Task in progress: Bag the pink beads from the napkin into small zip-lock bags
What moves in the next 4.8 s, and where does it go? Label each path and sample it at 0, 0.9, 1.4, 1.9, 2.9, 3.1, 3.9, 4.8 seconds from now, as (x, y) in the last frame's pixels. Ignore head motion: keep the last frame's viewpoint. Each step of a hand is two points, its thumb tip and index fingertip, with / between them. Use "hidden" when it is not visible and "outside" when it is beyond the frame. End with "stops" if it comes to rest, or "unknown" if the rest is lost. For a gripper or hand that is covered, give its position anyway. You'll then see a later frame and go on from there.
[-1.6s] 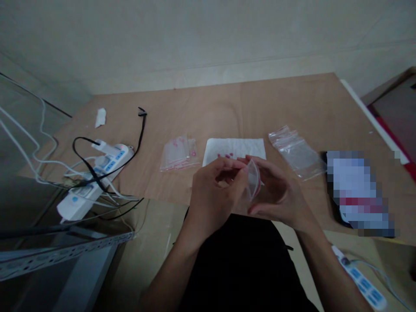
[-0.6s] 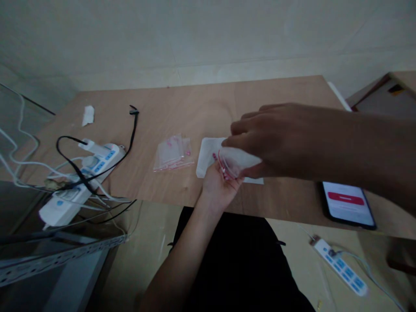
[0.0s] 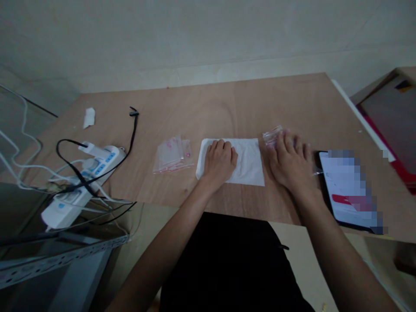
small clear zip-lock bag: hidden hidden (165, 156) (150, 157) (208, 170) (210, 173) (228, 176) (236, 171)
left hand: (232, 149)/(233, 156) (188, 152)/(186, 146) (170, 168)/(172, 164) (138, 152)/(140, 152) (213, 174)/(210, 169) (212, 172)/(211, 169) (215, 182)/(207, 201) (202, 154)/(213, 165)
right hand: (268, 148)/(279, 133) (277, 144)/(290, 128) (285, 142)/(294, 126) (290, 144)/(292, 125) (219, 180)/(205, 167) (219, 180)/(207, 167) (241, 171)/(231, 161) (227, 192)/(224, 162)

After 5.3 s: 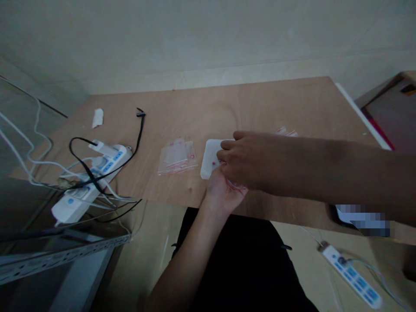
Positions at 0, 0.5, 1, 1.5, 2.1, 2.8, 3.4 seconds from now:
small clear zip-lock bag: (263, 156) (275, 149) (283, 144) hidden hidden hidden hidden
small clear zip-lock bag: hidden hidden hidden hidden (174, 153) (173, 153) (210, 150)
left hand: (231, 154)/(238, 159) (225, 140)/(226, 155) (239, 148)/(233, 153) (198, 153)/(197, 151) (177, 163)/(177, 163) (175, 162)/(174, 164) (210, 157)/(211, 159)

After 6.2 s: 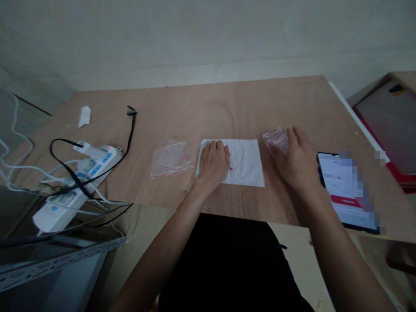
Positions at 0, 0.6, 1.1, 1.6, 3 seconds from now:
small clear zip-lock bag: (173, 160) (173, 160) (173, 160) (168, 157) (247, 172)
left hand: (226, 146)/(224, 152) (228, 146)/(227, 152) (182, 171)/(183, 170) (171, 163)/(171, 163) (241, 174)/(241, 180)
right hand: (272, 145)/(286, 130) (272, 148)/(280, 133) (272, 148)/(280, 133) (279, 144)/(295, 121) (268, 160)/(258, 162)

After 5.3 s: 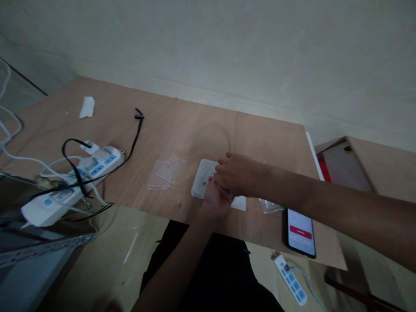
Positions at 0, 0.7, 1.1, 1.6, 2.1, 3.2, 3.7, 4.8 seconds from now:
small clear zip-lock bag: (224, 188) (262, 175) hidden hidden hidden hidden hidden hidden
small clear zip-lock bag: (161, 175) (161, 175) (161, 175) (161, 175) (162, 175) (224, 188) (225, 200) (230, 216)
left hand: (222, 172)/(229, 179) (226, 173)/(224, 176) (225, 172)/(223, 175) (176, 184)/(171, 171) (162, 189)/(163, 188) (227, 194)/(226, 194) (230, 198)/(228, 199) (225, 202)/(223, 215)
right hand: (214, 180)/(221, 183) (260, 179)/(271, 171) (257, 180)/(273, 173) (261, 182)/(280, 171) (262, 183)/(274, 172) (224, 198)/(218, 183) (229, 198)/(215, 191) (223, 242)/(228, 187)

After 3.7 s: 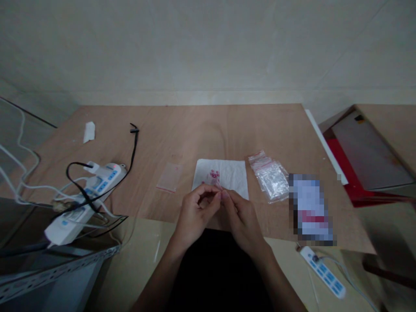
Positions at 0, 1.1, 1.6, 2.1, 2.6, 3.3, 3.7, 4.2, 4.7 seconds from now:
small clear zip-lock bag: (218, 196) (221, 212) (225, 208) (217, 191) (215, 188) (261, 166) hidden hidden hidden
small clear zip-lock bag: (169, 177) (169, 177) (169, 177) (169, 177) (169, 177) (169, 177) (169, 177) (170, 177) (191, 172)
left hand: (222, 194)/(222, 195) (217, 198)/(215, 211) (214, 192)/(209, 209) (216, 176)/(218, 177) (217, 175)/(219, 178) (223, 168)/(220, 173) (210, 170)/(210, 169) (167, 191)/(171, 190) (190, 178)/(190, 177)
right hand: (221, 194)/(207, 189) (216, 238)/(215, 183) (216, 224)/(220, 192) (220, 194)/(217, 192) (216, 182)/(216, 185) (253, 175)/(269, 163) (257, 175)/(268, 163) (259, 175)/(280, 160) (226, 186)/(219, 179)

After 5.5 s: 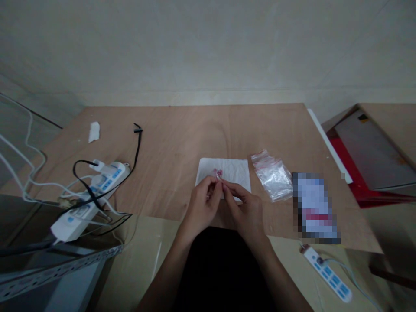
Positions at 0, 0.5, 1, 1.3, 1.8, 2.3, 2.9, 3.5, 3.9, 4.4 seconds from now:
small clear zip-lock bag: (219, 182) (226, 191) (223, 183) (220, 190) (267, 135) (264, 166) hidden hidden hidden hidden
stack of clear zip-lock bags: (273, 176) (273, 176) (273, 176) (273, 176) (273, 176) (273, 176) (267, 163) (196, 168) (154, 175) (153, 174)
left hand: (222, 184)/(224, 190) (221, 183)/(220, 198) (211, 171)/(219, 174) unknown
right hand: (223, 189)/(215, 181) (222, 206)/(223, 168) (221, 189)/(214, 180) (214, 180)/(217, 192) (252, 147)/(266, 122) (253, 174)/(268, 165) (270, 167)/(268, 166) (207, 164)/(202, 154) (176, 172)/(183, 158) (192, 187)/(188, 176)

